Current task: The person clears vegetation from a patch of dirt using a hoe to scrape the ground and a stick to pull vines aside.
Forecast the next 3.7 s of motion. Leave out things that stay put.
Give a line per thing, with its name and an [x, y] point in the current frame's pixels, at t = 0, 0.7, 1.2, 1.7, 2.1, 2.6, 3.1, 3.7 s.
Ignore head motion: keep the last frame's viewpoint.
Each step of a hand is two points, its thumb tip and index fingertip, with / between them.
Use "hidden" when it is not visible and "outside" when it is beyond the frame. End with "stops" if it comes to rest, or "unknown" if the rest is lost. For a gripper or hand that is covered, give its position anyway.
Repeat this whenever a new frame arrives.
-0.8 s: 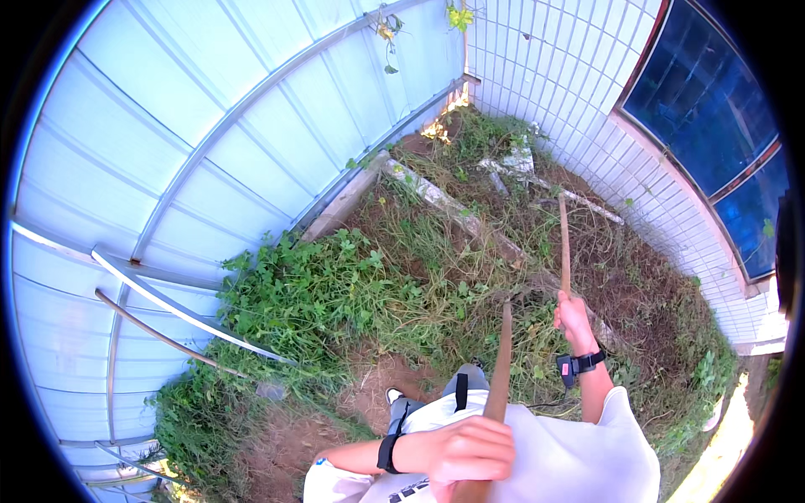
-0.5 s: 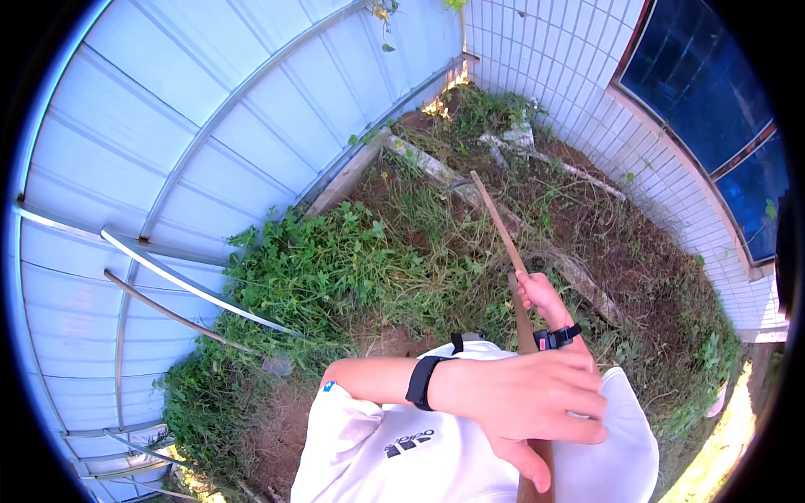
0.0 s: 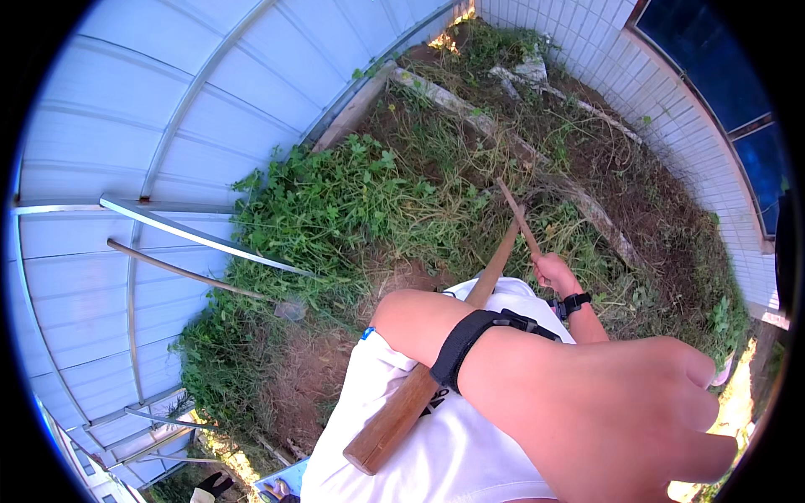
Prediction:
long wooden-handled hoe: [475, 299] [451, 331] [473, 277] [499, 233] [511, 216] [494, 226] [433, 263] [417, 281]
thin wooden stick: [522, 226] [529, 233] [531, 227] [614, 176] [553, 150] [543, 185] [536, 273] [677, 308]
left hand: outside/[679, 476] [540, 286]/[544, 267] [498, 264]/[507, 256] [501, 248]/[512, 237] [499, 250]/[509, 236] [488, 253]/[500, 236] [458, 262]/[473, 245] [434, 282]/[446, 262]
right hand: [533, 255]/[538, 267] [531, 275]/[533, 280] [527, 267]/[528, 274] [593, 195]/[589, 205] [540, 153]/[536, 155] [544, 217]/[546, 226] [530, 334]/[524, 345] [648, 347]/[635, 347]

